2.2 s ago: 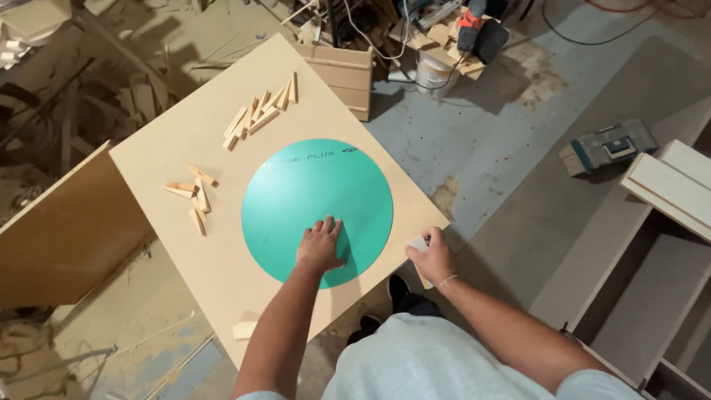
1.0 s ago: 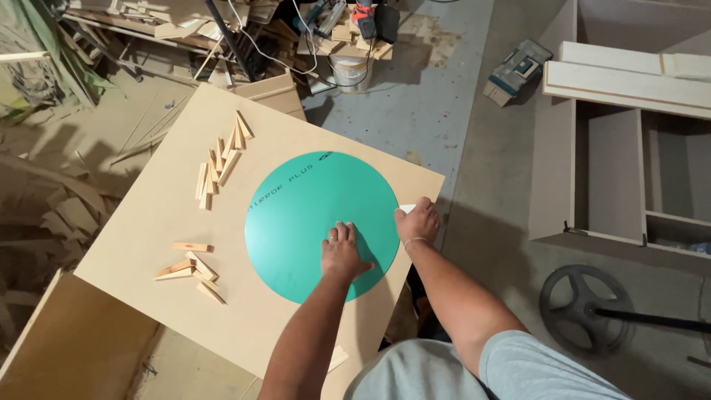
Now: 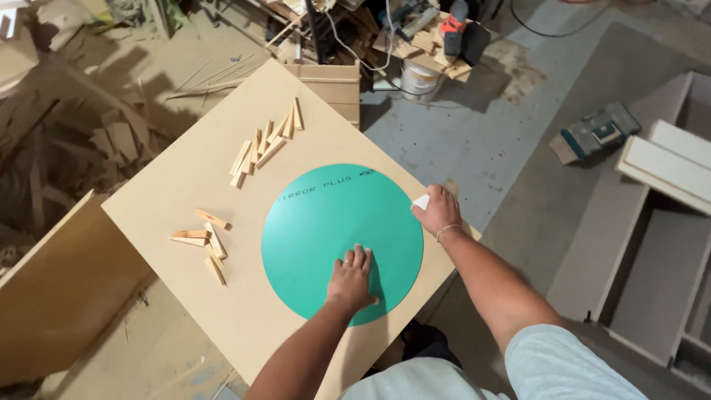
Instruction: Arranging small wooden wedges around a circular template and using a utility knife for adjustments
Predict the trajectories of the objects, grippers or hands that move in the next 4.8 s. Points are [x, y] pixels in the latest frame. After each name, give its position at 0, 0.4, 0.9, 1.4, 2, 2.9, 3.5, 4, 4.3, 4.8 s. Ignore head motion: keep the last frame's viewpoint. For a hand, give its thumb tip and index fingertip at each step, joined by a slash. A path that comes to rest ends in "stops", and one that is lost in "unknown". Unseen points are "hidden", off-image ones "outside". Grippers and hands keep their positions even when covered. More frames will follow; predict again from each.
white rectangular spacer block: [421, 202] [406, 182] [389, 168] [371, 159] [445, 204] [403, 358] [364, 316] [447, 267] [453, 236] [444, 215]
left hand: [379, 305]/[368, 252] [378, 303]/[368, 250] [379, 301]/[369, 250] [379, 300]/[369, 250] [378, 300]/[369, 249] [405, 367]/[402, 354] [367, 306]/[363, 305] [442, 262]/[441, 258] [450, 239]/[449, 233] [444, 218]/[441, 219]
right hand: [413, 207]/[429, 197] [401, 189]/[411, 174] [386, 176]/[392, 159] [369, 168]/[372, 150] [436, 211]/[448, 195] [413, 330]/[412, 327] [484, 275]/[482, 270] [483, 254]/[482, 256] [468, 244]/[468, 243] [460, 211]/[465, 211]

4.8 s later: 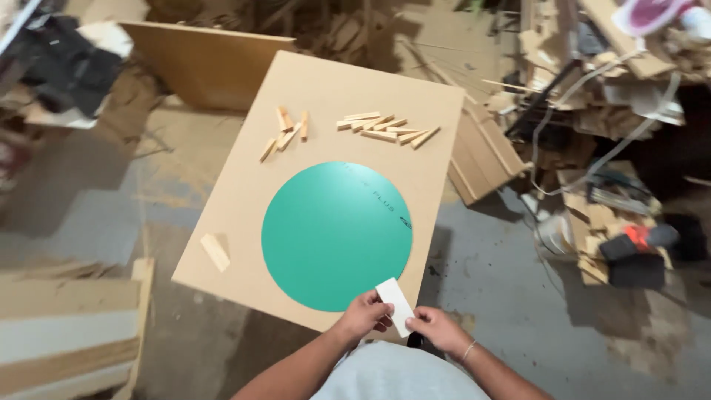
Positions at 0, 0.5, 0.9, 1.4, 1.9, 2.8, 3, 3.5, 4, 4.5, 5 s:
white rectangular spacer block: [396, 307] [410, 340] [397, 342] [378, 323] [369, 327] [365, 320] [367, 322] [344, 324] [314, 327] stops
short red pencil: hidden hidden hidden hidden hidden [351, 344] [348, 345] [303, 340] [293, 330] [303, 332] [302, 332]
left hand: [392, 307]/[391, 306] [390, 348]/[386, 341] [378, 348]/[375, 348] [371, 336]/[358, 335] [365, 342]/[361, 336] [358, 344]/[356, 339] [353, 347]/[351, 341] [306, 343]/[303, 340] [298, 335]/[295, 328] [306, 332]/[304, 330] [304, 332]/[302, 331]
right hand: [407, 320]/[411, 327] [425, 331]/[431, 332] [413, 339]/[417, 338] [405, 315]/[397, 312] [376, 337]/[366, 314] [377, 331]/[371, 307] [379, 332]/[374, 309] [354, 335]/[349, 311] [324, 342]/[311, 315] [325, 338]/[315, 311] [324, 337]/[318, 311]

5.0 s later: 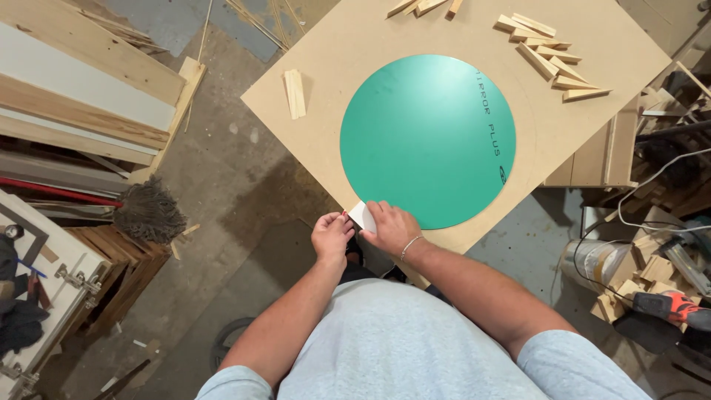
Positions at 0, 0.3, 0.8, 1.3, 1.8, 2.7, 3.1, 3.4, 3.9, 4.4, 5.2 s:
white rectangular spacer block: [363, 218] [363, 218] [364, 219] [376, 224] [385, 233] [383, 234] [462, 244] [502, 221] [517, 199] [519, 198] [531, 201]
short red pencil: [341, 216] [340, 215] [341, 217] hidden hidden hidden hidden [518, 228] [524, 206] [528, 203] [544, 192]
left hand: [343, 217]/[340, 214] [343, 216]/[340, 213] [341, 220]/[343, 216] [396, 272]/[393, 264] [367, 234]/[380, 220] [361, 236]/[377, 222] [457, 260]/[443, 246] [486, 242]/[489, 216] [492, 232]/[511, 205] [504, 223]/[514, 196] [505, 227]/[521, 195]
right hand: [364, 233]/[370, 207] [363, 233]/[369, 209] [365, 233]/[370, 204] [395, 274]/[397, 267] [441, 278]/[442, 272] [431, 277]/[424, 272] [465, 253]/[468, 250] [509, 225]/[515, 223] [517, 203]/[522, 200] [521, 200]/[524, 195] [543, 191]/[541, 186]

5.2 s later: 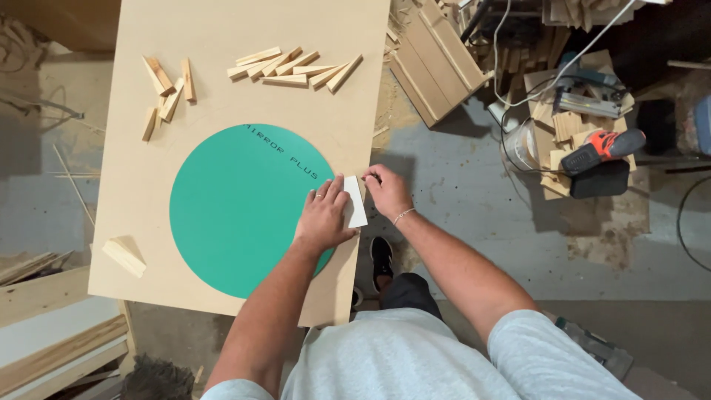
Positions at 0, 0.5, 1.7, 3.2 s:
white rectangular spacer block: [354, 201] [356, 202] [356, 207] [353, 257]
short red pencil: [369, 178] [364, 180] [369, 188] [386, 199]
left hand: [355, 235]/[345, 201] [356, 236]/[350, 194] [355, 240]/[352, 194] [353, 289]/[354, 247]
right hand: [367, 178]/[365, 174] [362, 182]/[362, 178] [374, 186]/[370, 186] [389, 199]/[389, 194]

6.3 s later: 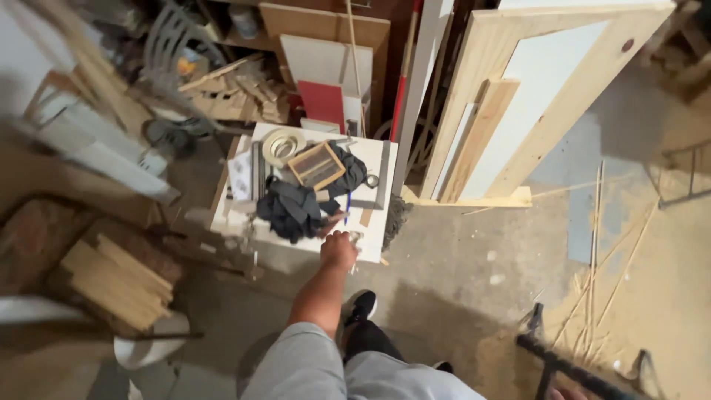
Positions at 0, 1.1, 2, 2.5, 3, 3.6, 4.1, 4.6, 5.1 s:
left hand: [353, 243]/[347, 235] outside outside outside outside outside outside outside outside

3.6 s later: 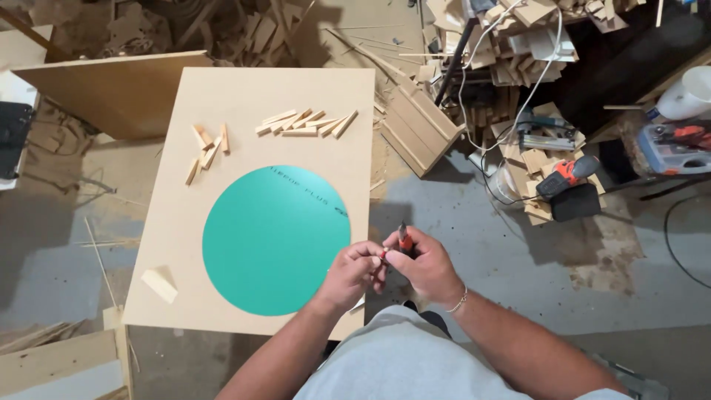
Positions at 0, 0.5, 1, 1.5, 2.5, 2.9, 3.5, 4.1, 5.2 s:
short red pencil: [383, 254] [361, 289] [362, 282] [381, 291] [366, 265] [374, 271] [375, 269] [367, 310] [368, 299]
orange and black utility knife: [405, 241] [377, 302] [416, 315] [410, 287] [380, 283] [389, 283] [395, 280] [454, 228] [375, 308]
left hand: [379, 260]/[383, 257] [357, 297]/[368, 289] [360, 294]/[371, 290] [381, 300]/[385, 301] [362, 281]/[375, 274] [365, 287]/[373, 299] [366, 282]/[371, 298] [360, 319]/[363, 340] [361, 313]/[366, 327]
right hand: [392, 252]/[390, 242] [361, 308]/[376, 304] [405, 302]/[399, 293] [418, 293]/[406, 297] [365, 289]/[371, 270] [376, 289]/[388, 276] [383, 286]/[399, 276] [451, 232]/[466, 242] [366, 314]/[392, 315]

